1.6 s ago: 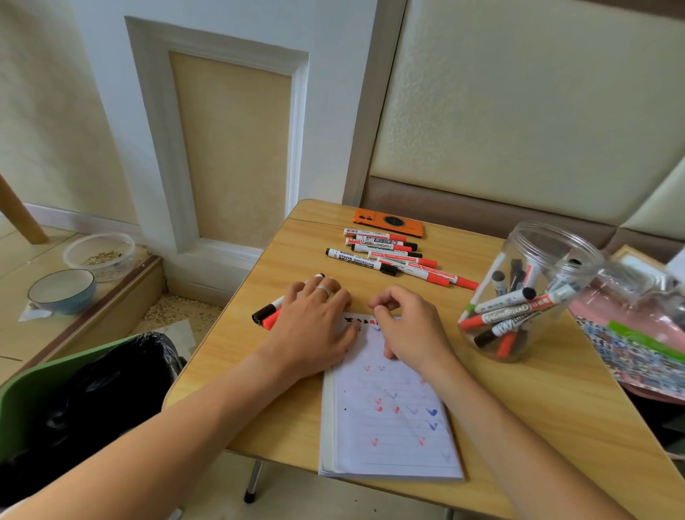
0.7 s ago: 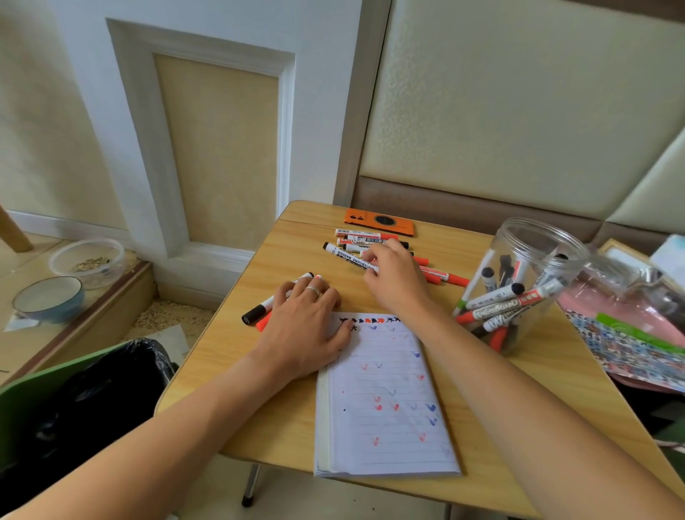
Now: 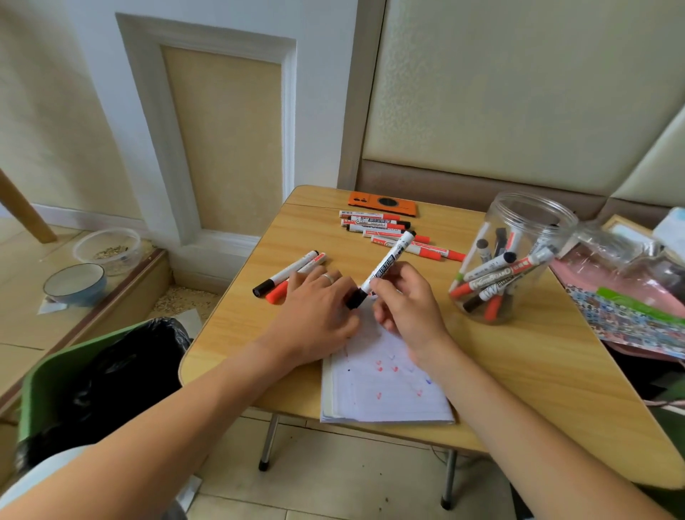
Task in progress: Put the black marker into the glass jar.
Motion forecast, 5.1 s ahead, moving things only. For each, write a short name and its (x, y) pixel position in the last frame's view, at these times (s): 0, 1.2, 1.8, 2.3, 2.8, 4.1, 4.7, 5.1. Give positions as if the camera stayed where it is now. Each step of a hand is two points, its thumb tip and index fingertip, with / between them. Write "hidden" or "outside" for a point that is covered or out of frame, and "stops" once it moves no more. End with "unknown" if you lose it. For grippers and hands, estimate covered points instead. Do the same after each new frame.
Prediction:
black-capped white marker: (382, 267) (354, 298) (356, 296) (366, 282) (372, 278) (402, 275) stops
black marker cap: (354, 298) hidden hidden (340, 270) stops
left hand: (355, 309)/(353, 299) (338, 283)/(333, 297) (335, 276)/(331, 289) (343, 267)/(344, 263) (337, 275)/(338, 269) (354, 330)/(366, 301) stops
right hand: (372, 282)/(379, 281) (346, 298)/(350, 298) (338, 291)/(349, 293) (369, 288)/(370, 283) (375, 284)/(378, 278) (373, 283)/(379, 286) stops

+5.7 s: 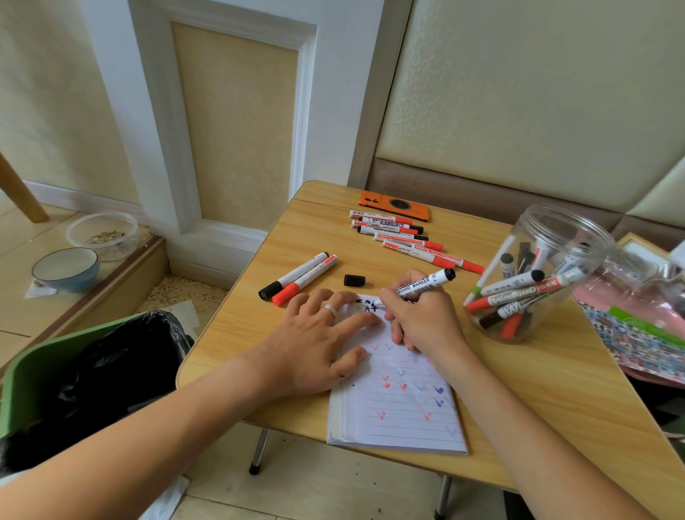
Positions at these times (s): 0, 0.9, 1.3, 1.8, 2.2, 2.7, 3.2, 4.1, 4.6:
black-capped white marker: (417, 285) (417, 287) (424, 286) (422, 288) (420, 286) (396, 285) (385, 292) (389, 282) (385, 275)
black marker cap: (354, 281) (354, 281) (357, 281) (356, 279) (367, 289) (355, 290) (350, 297) (351, 278) (356, 267)
left hand: (365, 346)/(378, 314) (369, 346)/(383, 313) (353, 284)/(354, 278) (361, 279)/(362, 270) (376, 292)/(375, 281) (366, 290)/(371, 274) (383, 301)/(388, 286) (368, 320)/(344, 273) (362, 328)/(357, 313)
right hand: (384, 290)/(391, 294) (384, 294)/(390, 299) (393, 288)/(398, 295) (390, 281)/(394, 285) (386, 281)/(387, 284) (405, 272)/(416, 275) (397, 277)/(398, 292) (409, 275)/(410, 279) (402, 280)/(402, 272)

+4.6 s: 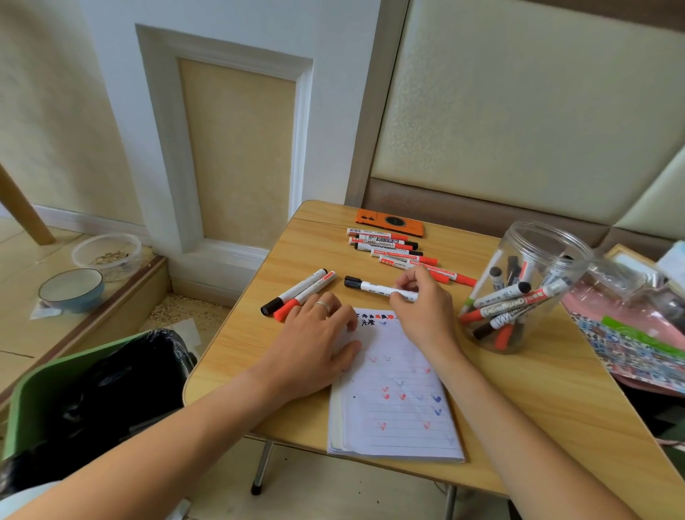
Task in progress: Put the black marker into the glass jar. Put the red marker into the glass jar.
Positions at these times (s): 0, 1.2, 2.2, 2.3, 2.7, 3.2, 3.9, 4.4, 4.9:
black-capped white marker: (382, 289) (411, 253) (506, 268) (497, 286) (493, 291) stops
black marker cap: (353, 282) (404, 233) (520, 243) (517, 249) (505, 270) stops
red-capped white marker: (409, 267) (409, 267) (409, 267) (409, 267) (409, 267) (409, 267) (409, 267) (390, 271) (431, 296)
red marker cap: (440, 278) (440, 278) (440, 278) (440, 278) (440, 278) hidden hidden hidden (468, 312)
red-capped white marker: (449, 274) (449, 274) (449, 274) (449, 274) (449, 274) (449, 274) (449, 274) (447, 282) (447, 293)
bunch of red and black markers: (384, 244) (384, 244) (384, 244) (384, 244) (384, 244) (384, 244) (374, 239) (371, 259) (371, 269)
left hand: (360, 341)/(355, 327) (359, 342)/(352, 328) (369, 336)/(361, 325) (371, 335)/(363, 323) (373, 332)/(368, 319) (369, 319)/(367, 308) stops
right hand: (397, 294)/(398, 287) (415, 269)/(422, 258) (508, 241)/(528, 230) (509, 242)/(523, 248) (510, 215)/(527, 216) (400, 259)/(414, 234) (365, 237)/(382, 213) (366, 256)/(378, 248) (371, 262)/(377, 250)

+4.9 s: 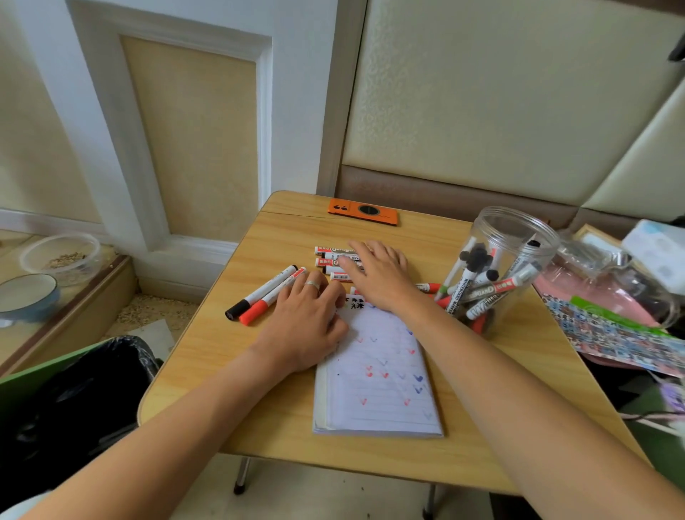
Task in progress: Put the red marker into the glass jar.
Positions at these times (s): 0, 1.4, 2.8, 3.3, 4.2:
red-capped white marker: (398, 296) (366, 278) (359, 312) (356, 313) (378, 303)
red marker cap: (442, 302) (345, 296) (343, 310) (343, 310) hidden
red-capped white marker: (420, 286) (404, 284) stops
bunch of red and black markers: (342, 263) (357, 263) stops
left hand: (341, 318)/(337, 305) (346, 302)/(331, 317) (335, 300)/(340, 313) (331, 300)/(338, 312) (339, 282)/(336, 267)
right hand: (343, 255)/(350, 242) (378, 277)/(387, 245) (340, 313)/(356, 315) (339, 312)/(362, 322) (355, 305)/(371, 315)

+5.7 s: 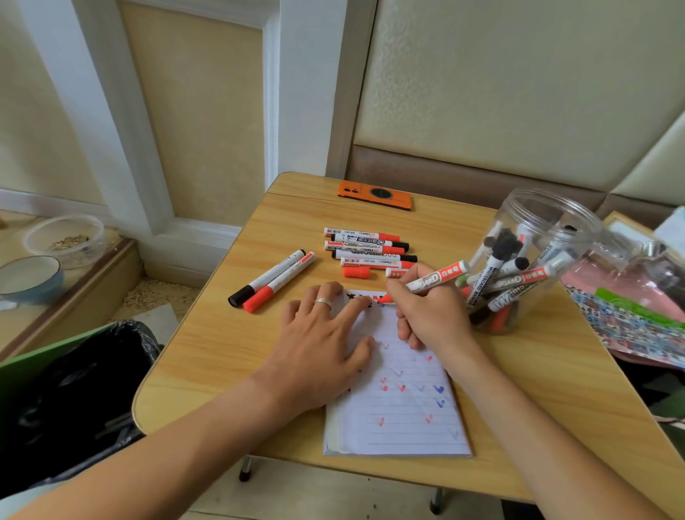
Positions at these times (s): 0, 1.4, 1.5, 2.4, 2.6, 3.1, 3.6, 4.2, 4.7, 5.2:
red-capped white marker: (426, 282) (422, 282) (420, 282) (419, 283) (424, 283) (427, 285) (419, 284) (395, 294) (383, 302) (379, 302)
red marker cap: (356, 272) (356, 272) (356, 272) (356, 272) (356, 272) (359, 282) (370, 279) (357, 290) (348, 299) (346, 299)
left hand: (371, 335)/(369, 296) (372, 335)/(367, 292) (373, 337)/(368, 292) (373, 335)/(357, 298) (354, 295)/(351, 274) (353, 275)/(357, 272) (358, 278)/(372, 269) (366, 292)/(368, 287) (380, 303)/(382, 296) (376, 303)/(376, 299)
right hand: (393, 283)/(400, 295) (388, 283)/(394, 293) (385, 282)/(393, 293) (386, 288)/(393, 300) (392, 287)/(396, 298) (387, 278)/(392, 284) (397, 273)/(393, 280) (413, 261)/(412, 275) (387, 277)/(387, 292) (383, 277)/(386, 308)

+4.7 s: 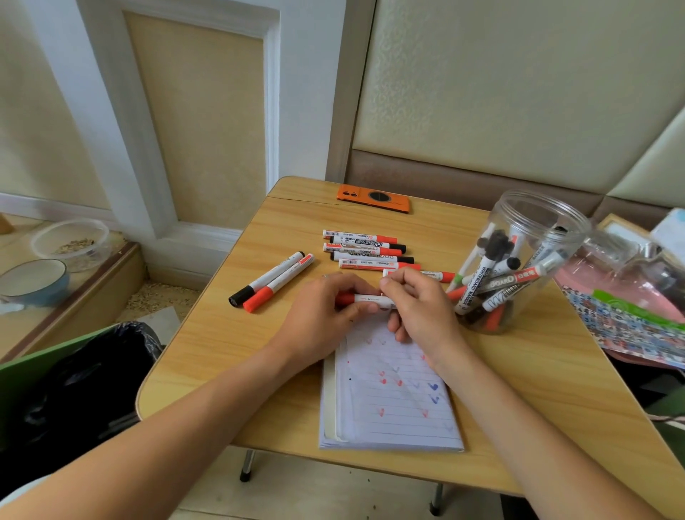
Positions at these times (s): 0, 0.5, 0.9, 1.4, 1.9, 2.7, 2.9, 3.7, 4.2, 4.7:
red-capped white marker: (379, 301) (375, 302) (390, 280) (577, 156) (520, 213) hidden hidden hidden hidden hidden
red marker cap: (345, 299) (343, 298) (351, 288) (530, 195) hidden hidden hidden hidden hidden hidden
red-capped white marker: (421, 274) (421, 274) (421, 274) (421, 274) (421, 274) (421, 274) (404, 282) (394, 300) (376, 307) hidden
left hand: (376, 303)/(378, 295) (372, 303)/(372, 299) (373, 315)/(359, 272) (373, 318)/(368, 300) (375, 327)/(368, 303) (365, 316)/(363, 300) (362, 316)/(360, 298) (364, 297)/(354, 308) (364, 293)/(355, 308) (359, 283)/(352, 303)
right hand: (383, 278)/(383, 292) (379, 278)/(382, 307) (406, 264)/(406, 256) (622, 118)/(617, 93) (545, 171)/(536, 178) (414, 269)/(409, 255) (416, 271)/(405, 260) (387, 295)/(394, 293) (365, 306)/(373, 307) (358, 305)/(365, 300)

